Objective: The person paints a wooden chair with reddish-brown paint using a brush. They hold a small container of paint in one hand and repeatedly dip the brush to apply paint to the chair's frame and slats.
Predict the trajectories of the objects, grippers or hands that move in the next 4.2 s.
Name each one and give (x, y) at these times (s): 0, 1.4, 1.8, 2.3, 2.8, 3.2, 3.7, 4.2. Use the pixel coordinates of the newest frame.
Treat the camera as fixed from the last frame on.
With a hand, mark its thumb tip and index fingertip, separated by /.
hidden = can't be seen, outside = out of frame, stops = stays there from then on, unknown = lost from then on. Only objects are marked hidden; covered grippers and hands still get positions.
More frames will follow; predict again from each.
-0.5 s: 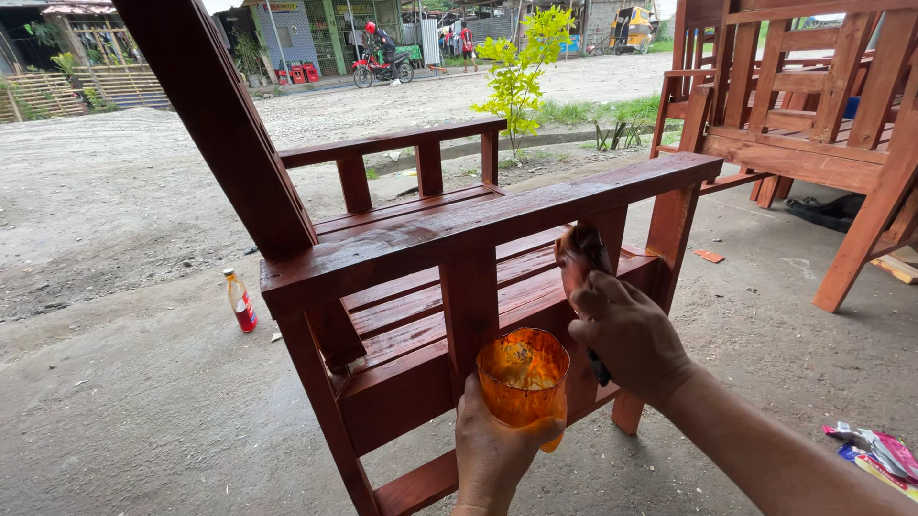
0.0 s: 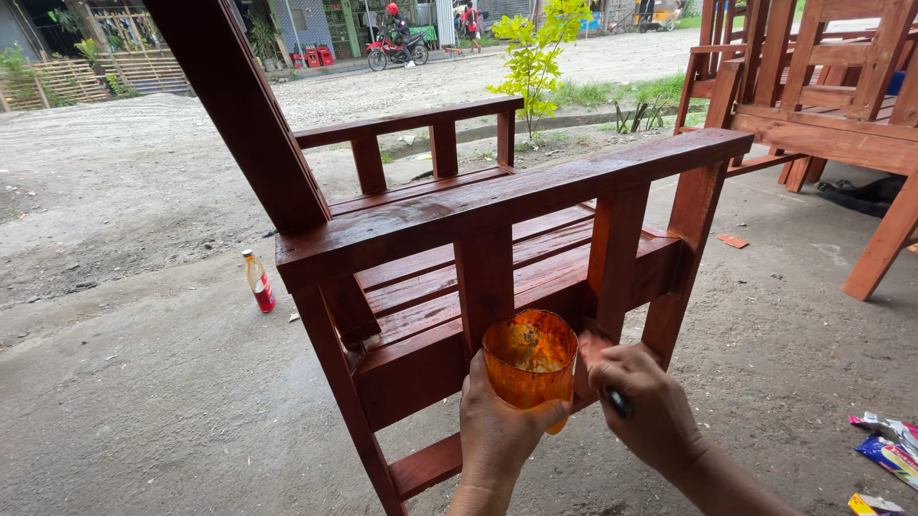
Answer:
orange plastic paint container: (529, 364) (534, 362) (533, 364) (524, 360) (522, 363) (524, 369) (490, 380) (486, 387)
black-handled paintbrush: (604, 373) (601, 381) (587, 409) (592, 409) (598, 412) (591, 421) (465, 513) (444, 515)
left hand: (570, 402)/(495, 340) (574, 405)/(503, 346) (568, 412)/(499, 345) (560, 408)/(492, 338) (551, 417)/(490, 345) (546, 426)/(494, 346) (503, 442)/(467, 352) (497, 453)/(457, 352)
right hand: (599, 380)/(596, 381) (583, 388)/(582, 386) (556, 402)/(553, 405) (567, 413)/(570, 406) (572, 422)/(571, 413) (564, 437)/(565, 428) outside (454, 507)/(443, 489)

